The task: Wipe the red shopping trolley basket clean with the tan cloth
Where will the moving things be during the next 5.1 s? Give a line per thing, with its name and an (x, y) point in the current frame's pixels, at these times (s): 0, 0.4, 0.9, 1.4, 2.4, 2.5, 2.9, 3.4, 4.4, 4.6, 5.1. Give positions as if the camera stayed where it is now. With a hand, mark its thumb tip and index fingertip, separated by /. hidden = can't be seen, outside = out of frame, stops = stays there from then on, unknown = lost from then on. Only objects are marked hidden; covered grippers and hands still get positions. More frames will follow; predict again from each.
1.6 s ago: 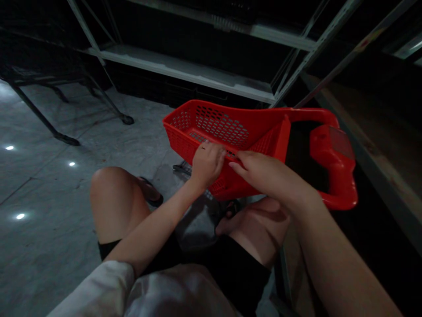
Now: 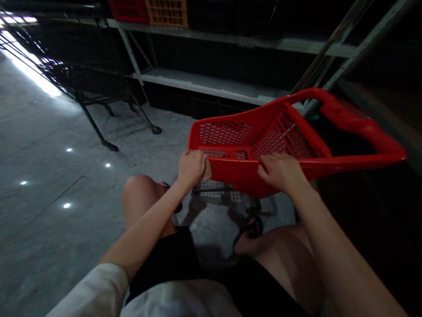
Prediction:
red shopping trolley: (257, 148) (272, 149) (280, 148) (274, 149) (251, 148) (248, 150) (240, 150) (231, 143) (218, 133) (210, 130) (204, 134)
tan cloth: (206, 169) (243, 201) (221, 168) (258, 209) (241, 208) (236, 213) (233, 207) (229, 201) (194, 161) (173, 146) (182, 160)
left hand: (207, 156)/(205, 160) (240, 198)/(239, 196) (225, 156)/(223, 160) (259, 191)/(255, 193) (245, 208)/(235, 200) (244, 212)/(235, 205) (222, 134)/(216, 139) (234, 196)/(225, 195) (193, 162)/(196, 149) (165, 146)/(175, 137) (178, 159)/(179, 162)
right hand: (258, 162)/(261, 163) (252, 177)/(254, 186) (258, 174)/(258, 181) (274, 188)/(269, 196) (271, 202)/(270, 214) (274, 209)/(273, 220) (274, 207)/(272, 218) (257, 191)/(254, 200) (199, 167)/(204, 176) (178, 168)/(184, 165) (173, 153)/(177, 166)

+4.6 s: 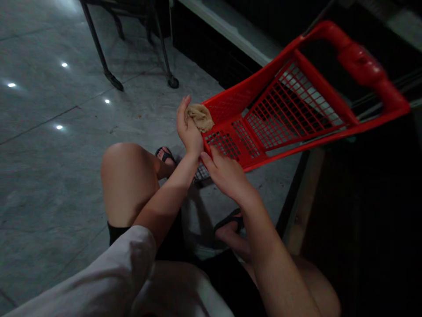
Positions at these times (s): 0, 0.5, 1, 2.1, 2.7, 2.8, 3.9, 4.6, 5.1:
red shopping trolley: (264, 119) (250, 120) (253, 128) (266, 139) (312, 166) (318, 172) (323, 181) (290, 156) (276, 166)
tan cloth: (199, 118) (203, 139) (208, 161) hidden (215, 164) (229, 179) hidden hidden hidden
left hand: (191, 114)/(205, 105) (199, 136)/(198, 139) (204, 160)/(204, 143) (206, 130)/(208, 121) (213, 153)/(216, 128) (229, 160)/(244, 138) (256, 189)/(254, 190) (271, 120)/(266, 125) (254, 159)/(247, 160)
right hand: (201, 152)/(205, 148) (198, 129)/(194, 143) (207, 134)/(203, 147) (212, 143)/(211, 161) (228, 157)/(221, 164) (241, 162)/(228, 167) (306, 208)/(293, 199) (265, 203)/(255, 208) (280, 219)/(268, 212)

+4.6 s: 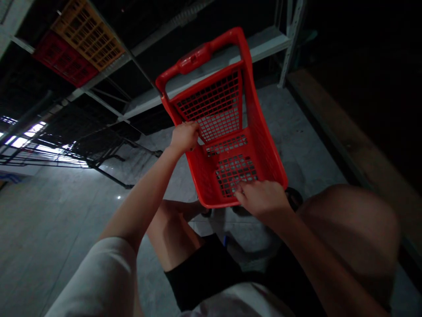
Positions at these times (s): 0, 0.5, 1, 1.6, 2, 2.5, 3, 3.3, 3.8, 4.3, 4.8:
red shopping trolley: (226, 137) (221, 154) (215, 151) (208, 144) (205, 134) (201, 142) (201, 143) (207, 146) (225, 143) (219, 149) (198, 151)
tan cloth: hidden hidden hidden hidden hidden hidden hidden (128, 177) (171, 181) (207, 183) (222, 184)
left hand: (194, 131)/(198, 134) (200, 167)/(199, 171) (211, 173)/(218, 175) (154, 134)/(157, 135) (238, 154)/(235, 154) (158, 148)/(159, 148) (201, 164)/(205, 163) (119, 175)/(123, 173) unknown
right hand: (238, 187)/(244, 194) (267, 186)/(262, 186) (265, 160)/(265, 160) (231, 187)/(239, 186) (242, 152)/(241, 160) (247, 150)/(252, 150) (219, 147)/(223, 149) (220, 145)/(227, 147) (253, 141)/(256, 142) (257, 147)/(255, 150) (228, 192)/(222, 178)

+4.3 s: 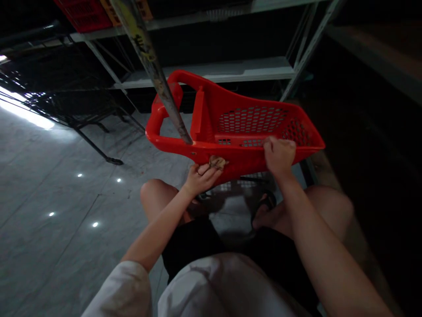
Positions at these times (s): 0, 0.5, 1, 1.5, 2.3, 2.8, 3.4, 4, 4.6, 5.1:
red shopping trolley: (234, 137) (231, 126) (233, 121) (243, 119) (260, 115) (255, 116) (256, 117) stops
tan cloth: (216, 164) (244, 158) (218, 156) (267, 132) (280, 127) (274, 126) (254, 141) (233, 168) (235, 161) (233, 171)
left hand: (214, 174)/(220, 173) (232, 163)/(243, 155) (216, 138)/(212, 141) (237, 129)/(230, 133) (251, 126)/(243, 125) (244, 126)/(238, 123) (244, 126)/(241, 123) (252, 124)/(239, 122) stops
right hand: (269, 140)/(263, 145) (245, 167)/(246, 153) (217, 160)/(219, 157) (262, 143)/(268, 132) (267, 141)/(270, 128) (270, 128)/(275, 119) (251, 143)/(256, 137) (228, 169)/(233, 164) (233, 164)/(236, 158) (230, 172)/(232, 167)

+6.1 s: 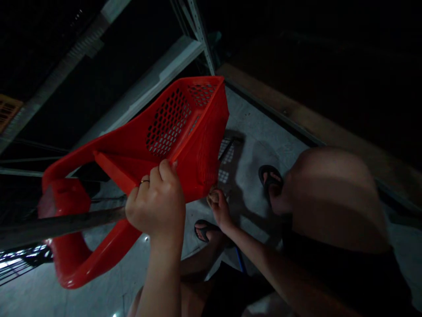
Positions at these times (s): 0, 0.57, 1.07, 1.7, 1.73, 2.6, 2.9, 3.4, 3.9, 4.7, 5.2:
red shopping trolley: (168, 150) (166, 157) (154, 160) (153, 159) (153, 159) (89, 230) (121, 194) (118, 216) hidden outside outside
tan cloth: (212, 196) (225, 116) (197, 187) (199, 164) (196, 177) (146, 203) (108, 222) hidden hidden hidden hidden
left hand: (171, 167)/(168, 170) (168, 179)/(164, 176) (194, 127)/(195, 124) (193, 131)/(201, 129) (193, 131)/(201, 129) (113, 279)/(122, 256) (68, 245)/(103, 235) (74, 246)/(113, 238) unknown
right hand: (209, 190)/(209, 187) (223, 124)/(225, 114) (196, 191)/(190, 185) (199, 170)/(196, 156) (196, 182)/(193, 169) unknown

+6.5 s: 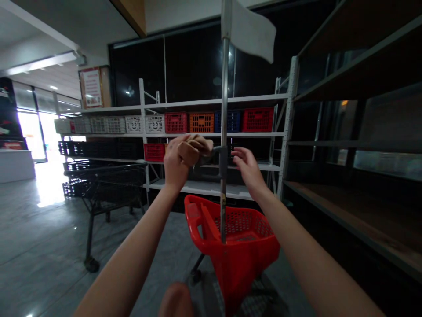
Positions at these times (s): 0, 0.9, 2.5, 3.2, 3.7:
red shopping trolley: (231, 242) (238, 244) (244, 248) (244, 271) (220, 246)
tan cloth: (194, 150) (209, 159) hidden (218, 199) (269, 223)
left hand: (194, 151)/(197, 143) (198, 165)/(207, 156) unknown
right hand: (232, 157)/(232, 153) (226, 164)/(223, 167) (243, 128)/(233, 134) (251, 178)/(238, 192) (234, 219)/(227, 212)

